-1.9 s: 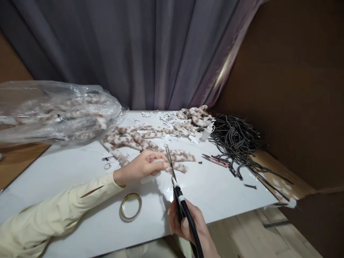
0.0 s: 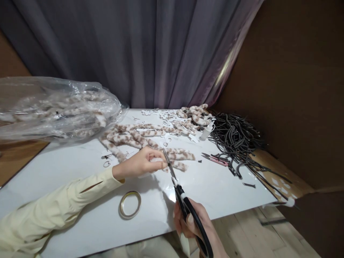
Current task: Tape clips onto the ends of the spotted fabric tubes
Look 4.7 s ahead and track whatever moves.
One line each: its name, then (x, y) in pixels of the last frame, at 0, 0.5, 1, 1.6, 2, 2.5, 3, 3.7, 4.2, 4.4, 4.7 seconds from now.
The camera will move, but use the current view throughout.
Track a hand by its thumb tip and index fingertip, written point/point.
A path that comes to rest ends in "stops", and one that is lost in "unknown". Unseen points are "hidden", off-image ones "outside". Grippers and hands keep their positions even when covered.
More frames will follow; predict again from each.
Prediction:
large black-handled scissors: (179, 190) (180, 192) (181, 194) (182, 195) (182, 195) (183, 196) (183, 197) stops
right hand: (185, 211)/(176, 218) (187, 212)/(178, 219) (190, 213)/(181, 222) (192, 214)/(180, 223) (192, 215)/(182, 227) (192, 217)/(182, 226) (192, 216)/(184, 228) (199, 215)/(179, 223) (200, 216)/(178, 223) (197, 222)/(178, 223) (195, 226)/(174, 223)

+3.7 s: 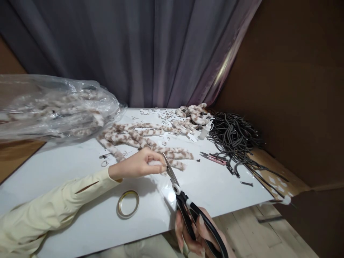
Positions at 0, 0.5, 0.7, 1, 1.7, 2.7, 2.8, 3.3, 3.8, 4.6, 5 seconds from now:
left hand: (168, 169)/(163, 174) (168, 168)/(164, 174) (168, 166)/(164, 174) (167, 166)/(165, 173) (167, 169)/(165, 178) (161, 167)/(151, 170) (161, 167)/(153, 171) (161, 168)/(150, 171) (161, 166)/(153, 171) (162, 166)/(158, 172) (162, 166)/(158, 173)
right hand: (197, 214)/(177, 222) (197, 215)/(176, 222) (195, 221)/(176, 222) (193, 225)/(172, 222) (186, 225)/(172, 220) unknown

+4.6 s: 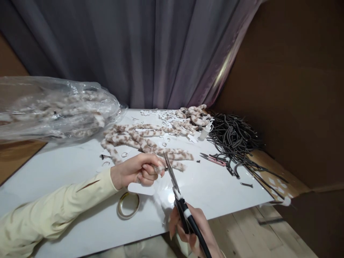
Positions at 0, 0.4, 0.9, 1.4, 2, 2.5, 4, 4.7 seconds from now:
right hand: (190, 231)/(175, 226) (188, 232)/(175, 225) (179, 224)/(172, 225) (195, 226)/(172, 221) (187, 230)/(168, 223) (186, 226)/(169, 221) (195, 227)/(168, 219) (194, 233)/(167, 220)

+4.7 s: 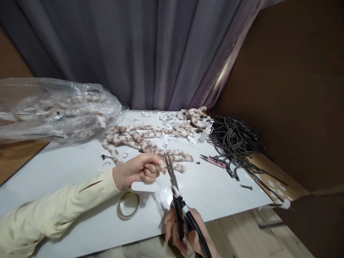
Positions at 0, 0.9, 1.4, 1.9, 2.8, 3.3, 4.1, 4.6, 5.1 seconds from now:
large black-handled scissors: (178, 200) (200, 184) (288, 183) (277, 179) stops
spotted furry fabric tube: (120, 162) (119, 162) (120, 183) (116, 193) (121, 185) (115, 186) (119, 183) (123, 168) (123, 165)
roll of clear tape: (128, 205) (128, 205) (128, 205) (128, 205) (128, 205) (128, 205) (122, 194) (118, 188) (118, 184)
left hand: (164, 164)/(160, 172) (164, 165)/(158, 170) (136, 149)/(130, 156) (132, 181)/(145, 170) (122, 187)/(119, 194) (128, 185)/(131, 183) (135, 215)/(148, 193) (145, 168)/(143, 175) (146, 165)/(145, 170)
right hand: (193, 233)/(167, 220) (198, 200)/(191, 203) (288, 190)/(307, 200) (227, 164)/(225, 160) (157, 171)/(154, 173) (148, 182)/(141, 181) (159, 170)/(152, 167) (161, 167)/(152, 164) (166, 165)/(161, 163)

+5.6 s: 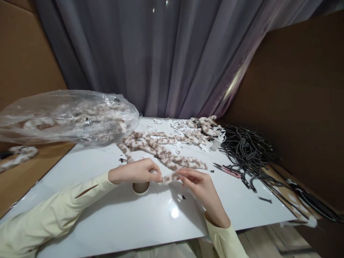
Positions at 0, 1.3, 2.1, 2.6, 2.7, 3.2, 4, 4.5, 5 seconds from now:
spotted furry fabric tube: (144, 173) (145, 180) (146, 182) (146, 181) (147, 182) (144, 186) (140, 180) stops
left hand: (165, 179)/(159, 185) (173, 181)/(165, 191) (165, 170)/(168, 179) (165, 176)/(164, 182) (165, 177)/(165, 184) (164, 192)/(166, 179) (155, 191)/(156, 184) (162, 191)/(153, 197) (162, 184)/(159, 189)
right hand: (182, 176)/(175, 173) (171, 176)/(178, 166) (167, 182)/(175, 159) (169, 181)/(184, 155) (171, 179)/(183, 154) (167, 183)/(168, 177) (164, 191)/(164, 190) (165, 189)/(164, 189) (168, 183)/(168, 181)

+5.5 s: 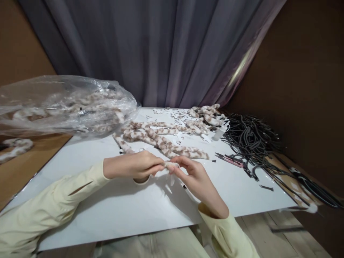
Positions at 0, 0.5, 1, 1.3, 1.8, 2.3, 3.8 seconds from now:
spotted furry fabric tube: (139, 162) (122, 164) stops
left hand: (165, 168)/(160, 174) (147, 163)/(146, 168) stops
right hand: (170, 164)/(168, 165) (136, 188)/(152, 178) (142, 178)/(153, 169) (143, 177)/(152, 173) (156, 177)/(150, 177) (155, 176)/(150, 176) (156, 176)/(151, 182)

